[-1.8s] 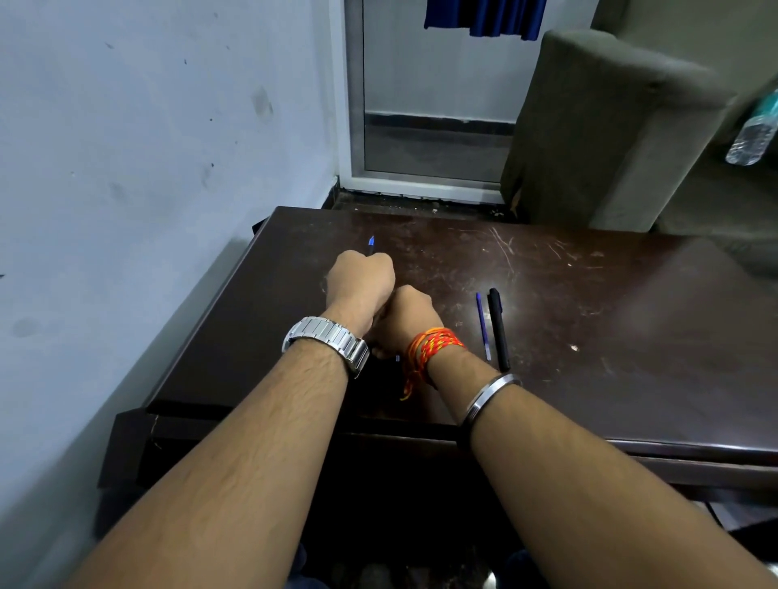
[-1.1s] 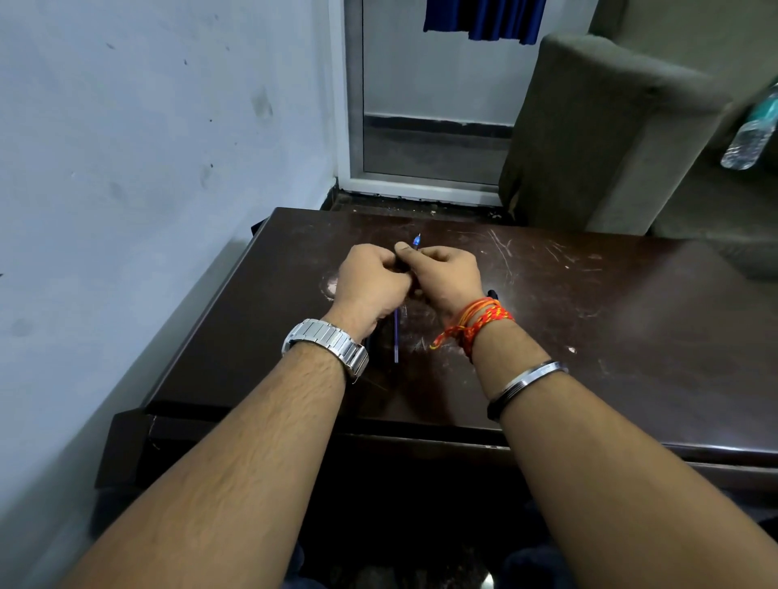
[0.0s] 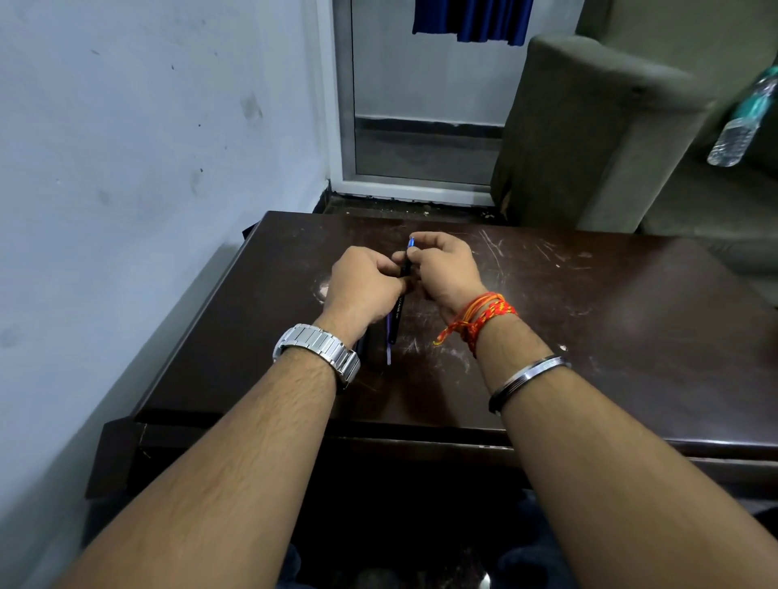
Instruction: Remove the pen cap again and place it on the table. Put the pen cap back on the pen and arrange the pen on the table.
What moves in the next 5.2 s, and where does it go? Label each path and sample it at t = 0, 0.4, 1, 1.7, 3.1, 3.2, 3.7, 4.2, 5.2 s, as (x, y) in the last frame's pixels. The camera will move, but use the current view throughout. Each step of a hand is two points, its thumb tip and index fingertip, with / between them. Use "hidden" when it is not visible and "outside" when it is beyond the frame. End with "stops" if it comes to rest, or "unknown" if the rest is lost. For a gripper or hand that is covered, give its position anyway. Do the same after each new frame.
black pen barrel: (397, 308) (397, 307) (398, 306) (399, 305) (396, 310) (397, 310) (380, 316) hidden hidden
blue-tipped pen grip section: (410, 249) (409, 247) (409, 245) (411, 243) (411, 242) (411, 243) (438, 230) (390, 261) hidden
blue ink refill: hidden hidden hidden hidden hidden hidden (413, 264) (370, 247) (354, 300)
left hand: (413, 280)/(410, 279) (411, 279)/(408, 279) (410, 276)/(409, 280) (413, 276)/(411, 279) (410, 274)/(408, 284) (409, 276)/(408, 283) (405, 287)/(407, 294) (380, 266)/(379, 276) (348, 326)/(342, 324)
right hand: (413, 253)/(409, 240) (410, 257)/(411, 245) (401, 248)/(410, 241) (417, 244)/(417, 237) (402, 239)/(419, 239) (409, 245)/(417, 239) (432, 228)/(444, 225) (383, 273)/(393, 266) (463, 294)/(468, 288)

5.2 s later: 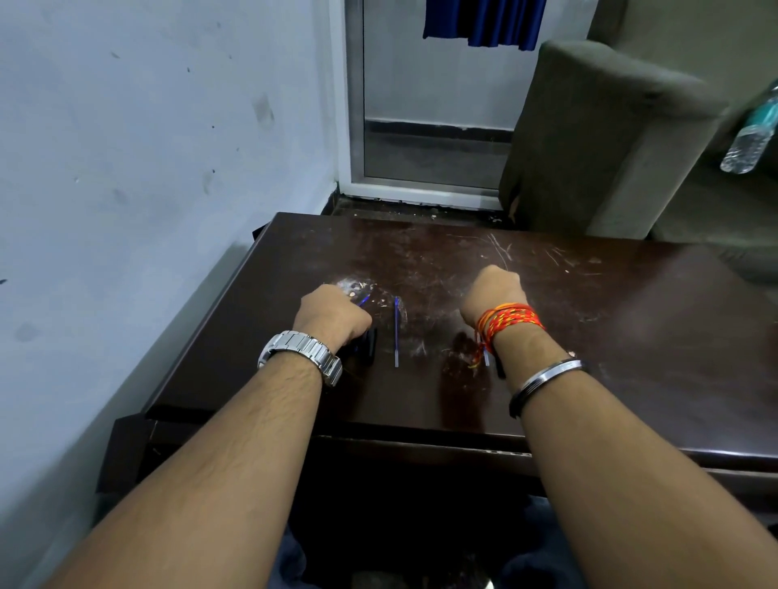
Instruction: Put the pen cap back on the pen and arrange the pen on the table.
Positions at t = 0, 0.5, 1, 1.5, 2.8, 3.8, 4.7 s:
blue ink refill: (362, 302) (373, 281) (385, 282) (402, 283) (405, 294) (382, 337) (382, 344)
blue ink refill: (486, 357) (479, 342) (471, 325) (463, 309) (488, 357) hidden (488, 354)
left hand: (357, 328)/(350, 325) (365, 297)/(364, 309) (385, 292)/(382, 311) (412, 288)/(410, 303) (407, 290)/(406, 298) (389, 323)/(375, 311) (391, 312)/(376, 316)
right hand: (472, 298)/(477, 292) (473, 311)/(479, 310) (476, 310)/(482, 314) (455, 300)/(467, 301) (411, 265)/(414, 284) (419, 273)/(423, 286) (474, 303)/(478, 304)

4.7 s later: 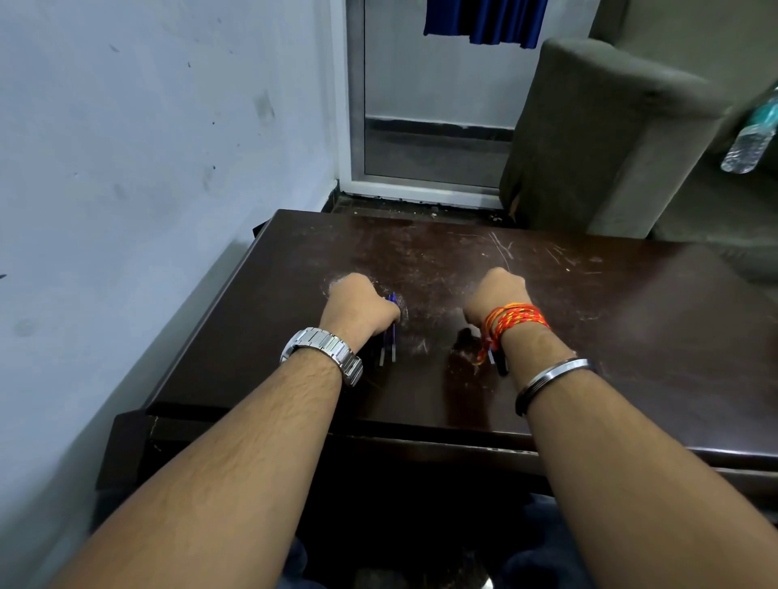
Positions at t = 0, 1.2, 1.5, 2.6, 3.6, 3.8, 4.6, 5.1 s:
black pen barrel: hidden (407, 325) (406, 326) (368, 270) (291, 248) (282, 249) (297, 277) (302, 279)
blue ink refill: (490, 352) (446, 239) (436, 246) (368, 238) (281, 214) (271, 218) (284, 229) (288, 230)
left hand: (392, 310)/(377, 313) (433, 306)/(424, 297) (426, 308)/(422, 302) (382, 256)/(368, 250) (301, 230)/(303, 233) (292, 236)/(294, 241) (305, 244)/(300, 244) (310, 249)/(306, 250)
right hand: (476, 301)/(480, 302) (451, 233)/(442, 251) (439, 238)/(432, 255) (382, 329)/(394, 330) (309, 324)/(297, 307) (311, 321)/(307, 316) (345, 275)/(340, 275) (370, 285)/(370, 289)

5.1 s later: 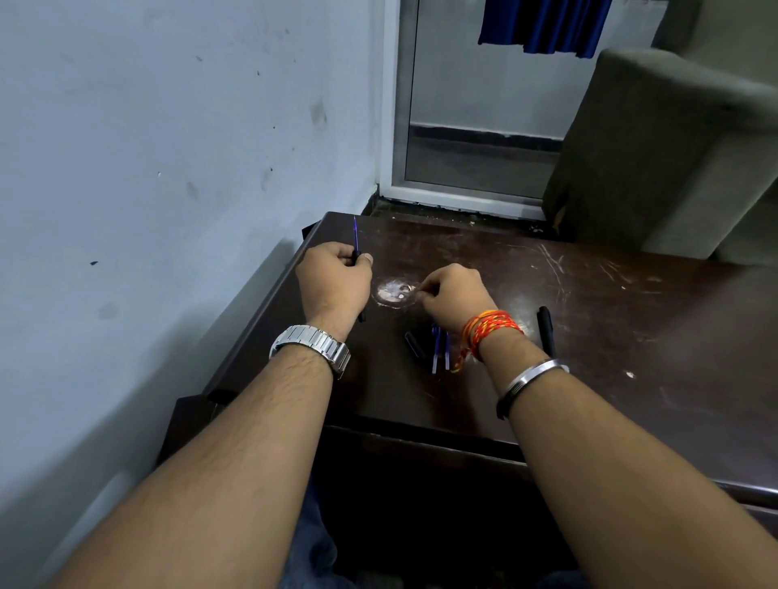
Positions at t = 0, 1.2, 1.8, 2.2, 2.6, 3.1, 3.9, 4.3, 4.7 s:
black pen barrel: (359, 282) (425, 313) (424, 315) (420, 314) (417, 314) (423, 313) (420, 310) (429, 311) (430, 312)
blue-tipped pen grip section: hidden (462, 230) (455, 238) (440, 251) (443, 253) (447, 254) (442, 249) stops
blue ink refill: (355, 234) (445, 270) (441, 272) hidden hidden hidden hidden hidden hidden
left hand: (366, 253)/(364, 254) (450, 298)/(442, 295) (447, 297)/(441, 293) (437, 288)/(434, 280) (435, 290)/(428, 272) (447, 288)/(440, 267) (452, 288)/(434, 265) (451, 278)/(435, 261) (446, 278)/(444, 276)
right hand: (421, 292)/(419, 295) (467, 224)/(458, 231) (456, 236)/(449, 239) (441, 249)/(434, 256) (441, 252)/(440, 263) (443, 257)/(445, 264) (438, 255)/(442, 250) stops

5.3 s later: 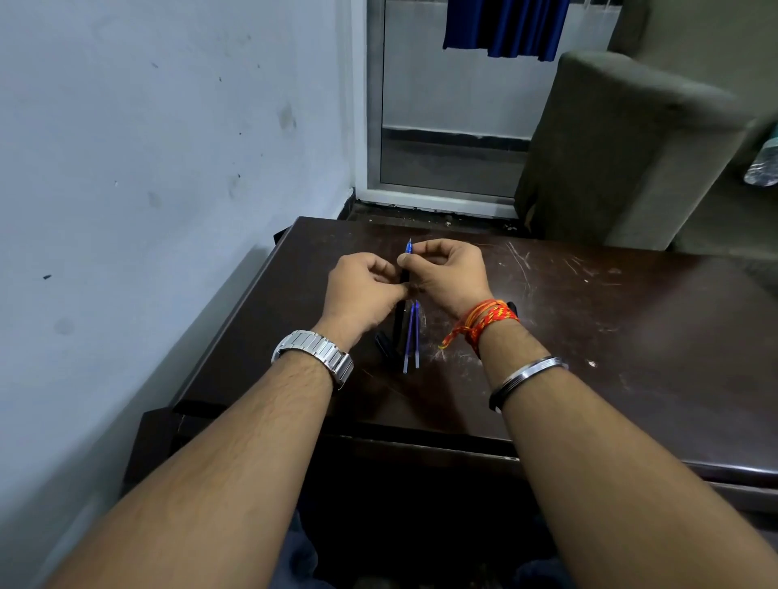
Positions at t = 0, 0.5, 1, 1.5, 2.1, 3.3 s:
black pen barrel: (400, 311) (371, 298) (373, 302) (402, 309) (396, 311) (474, 327)
black pen cap with blue end: (384, 349) (384, 349) (407, 292) (429, 234) (408, 253) (473, 282)
blue-tipped pen grip section: (408, 250) (373, 241) (377, 247) (412, 260) hidden hidden
left hand: (415, 290)/(400, 280) (387, 269)/(381, 273) (387, 278)/(379, 281) (414, 290)/(413, 290) (410, 282)/(410, 286) (415, 266)/(381, 250)
right hand: (401, 261)/(409, 257) (409, 252)/(404, 270) (378, 324)/(387, 322) (434, 229)/(441, 221) (409, 248)/(412, 225) (463, 284)/(473, 286)

